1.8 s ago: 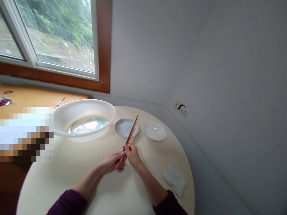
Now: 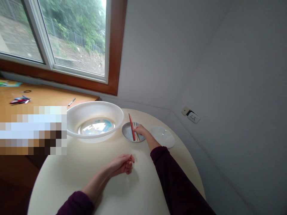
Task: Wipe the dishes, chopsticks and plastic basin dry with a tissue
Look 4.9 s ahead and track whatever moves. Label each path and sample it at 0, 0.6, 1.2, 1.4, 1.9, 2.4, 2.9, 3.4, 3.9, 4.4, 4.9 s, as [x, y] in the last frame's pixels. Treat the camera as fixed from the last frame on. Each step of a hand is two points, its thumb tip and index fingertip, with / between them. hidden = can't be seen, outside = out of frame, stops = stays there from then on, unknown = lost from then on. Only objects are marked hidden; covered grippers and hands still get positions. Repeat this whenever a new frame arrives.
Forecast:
white tissue: [185, 194] [185, 194] [185, 194] [185, 194] [185, 194] [178, 172] [104, 115] [98, 136] stops
left hand: [132, 155]/[133, 162] [132, 154]/[133, 162] [134, 165]/[131, 165] [134, 167]/[131, 165] [134, 168]/[130, 167] [112, 158]/[102, 163] [104, 157]/[97, 162] [107, 159]/[99, 163] [114, 161]/[106, 167] [117, 161]/[112, 165] [117, 159]/[111, 166]
right hand: [132, 129]/[133, 128] [133, 127]/[134, 127] [147, 137]/[147, 138] [166, 151]/[169, 154] [184, 181]/[187, 187] [179, 173]/[176, 171] [108, 118]/[104, 112] [147, 162]/[151, 168] [161, 176]/[165, 184] [161, 177]/[168, 186] [161, 176]/[169, 186]

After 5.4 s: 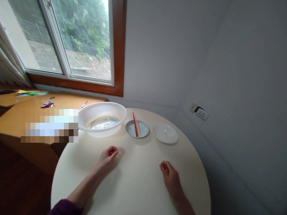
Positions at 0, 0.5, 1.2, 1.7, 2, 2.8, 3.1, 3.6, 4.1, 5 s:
white tissue: [99, 126] [99, 126] [99, 126] [99, 126] [99, 126] [99, 126] [99, 126] [131, 166] [134, 135] [125, 145]
translucent white plastic basin: [102, 119] [102, 119] [102, 119] [102, 119] [102, 119] [100, 125] [118, 141] [149, 164] [148, 163] [145, 159]
left hand: [120, 150]/[117, 153] [120, 150]/[117, 155] [121, 173]/[127, 158] [120, 170]/[125, 156] [92, 135]/[92, 139] [82, 146]/[82, 134] [84, 159]/[92, 145] [104, 183]/[118, 168] [106, 183]/[117, 165] [109, 178]/[115, 163]
right hand: [161, 164]/[161, 168] [159, 166]/[158, 172] [146, 176]/[143, 160] [146, 176]/[143, 161] [153, 169]/[149, 164] [159, 168]/[153, 165] [161, 172]/[153, 169] [135, 179]/[126, 170] [139, 145]/[130, 132] [134, 157]/[122, 146]

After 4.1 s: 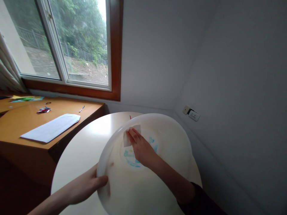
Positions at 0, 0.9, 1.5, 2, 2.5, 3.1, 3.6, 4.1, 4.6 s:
white tissue: [131, 136] [123, 145] [126, 143] [142, 145] [125, 145] [146, 156] [128, 144] [140, 147] [129, 141]
translucent white plastic basin: [144, 161] [142, 156] [136, 152] [134, 148] [145, 152] [139, 157] [148, 164] [150, 165] [147, 164]
left hand: [106, 178]/[116, 164] [110, 172]/[115, 161] [109, 169]/[114, 159] [104, 171]/[107, 164] [113, 174]/[114, 153] [109, 179]/[113, 165] [112, 185]/[117, 172] stops
right hand: [136, 145]/[127, 133] [131, 156]/[120, 146] [131, 156]/[124, 145] [149, 150]/[143, 145] [127, 141]/[121, 137] [149, 158]/[144, 159] [121, 147]/[121, 145] [139, 140]/[139, 140] [131, 138]/[131, 136]

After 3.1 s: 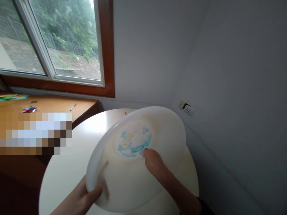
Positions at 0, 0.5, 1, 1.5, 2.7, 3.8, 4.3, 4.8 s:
white tissue: [143, 153] [124, 143] [137, 145] [124, 140] [155, 145] [140, 184] [124, 132] [163, 123]
translucent white plastic basin: [136, 156] [146, 163] [147, 163] [145, 163] [136, 159] [140, 155] [143, 154] [139, 154]
left hand: [104, 182]/[109, 166] [108, 187]/[113, 172] [108, 188]/[115, 170] [109, 187]/[115, 172] [99, 181]/[106, 173] [104, 177]/[109, 167] [112, 180]/[116, 168] [106, 176]/[112, 165]
right hand: [146, 155]/[141, 156] [117, 147]/[116, 145] [135, 138]/[136, 138] [127, 136]/[127, 135] [158, 141]/[159, 143] [133, 178]/[134, 181] [128, 125]/[129, 123] [162, 124]/[166, 121]

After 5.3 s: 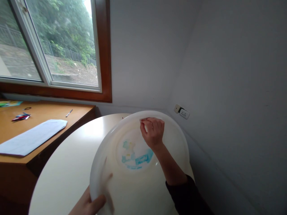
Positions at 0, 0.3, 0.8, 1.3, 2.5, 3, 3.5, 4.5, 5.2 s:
white tissue: [150, 124] [148, 119] [157, 144] [108, 188] [115, 145] [157, 123] [165, 124] [152, 156] [146, 174]
translucent white plastic basin: [139, 162] [136, 160] [126, 151] [123, 147] [144, 161] [140, 161] [136, 162] [126, 155] [129, 159]
left hand: [105, 189]/[110, 175] [102, 187]/[109, 174] [96, 180]/[97, 167] [100, 181]/[103, 166] [110, 192]/[114, 181] unknown
right hand: [143, 123]/[142, 124] [145, 121]/[143, 122] [150, 155]/[149, 155] [109, 177]/[105, 177] [114, 144]/[119, 135] [160, 122]/[161, 123] [163, 124]/[161, 121] [162, 149]/[154, 146] [139, 193]/[138, 175]

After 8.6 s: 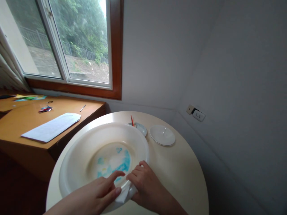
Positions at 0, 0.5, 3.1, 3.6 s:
translucent white plastic basin: [104, 164] [105, 163] [92, 158] [92, 158]
left hand: [120, 188]/[125, 176] [124, 186]/[120, 201] unknown
right hand: [129, 190]/[130, 187] [129, 190]/[131, 186] [117, 184]/[111, 176] [119, 179]/[111, 172]

